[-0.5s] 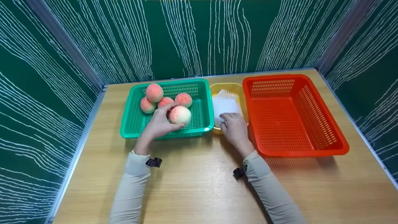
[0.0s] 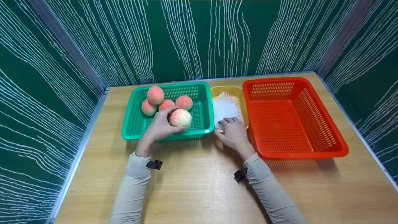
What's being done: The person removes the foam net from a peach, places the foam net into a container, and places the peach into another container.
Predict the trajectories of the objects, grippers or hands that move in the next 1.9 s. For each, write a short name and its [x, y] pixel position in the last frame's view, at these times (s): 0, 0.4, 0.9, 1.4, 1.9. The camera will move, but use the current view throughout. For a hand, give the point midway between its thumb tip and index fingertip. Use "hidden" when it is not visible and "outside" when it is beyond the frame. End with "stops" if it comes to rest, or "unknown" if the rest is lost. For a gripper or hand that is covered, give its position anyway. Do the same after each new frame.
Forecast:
pale pink and cream peach: [180, 119] [180, 119] [180, 108] [174, 97] [173, 93]
left hand: [191, 117] [192, 116] [191, 107] [185, 96] [182, 92]

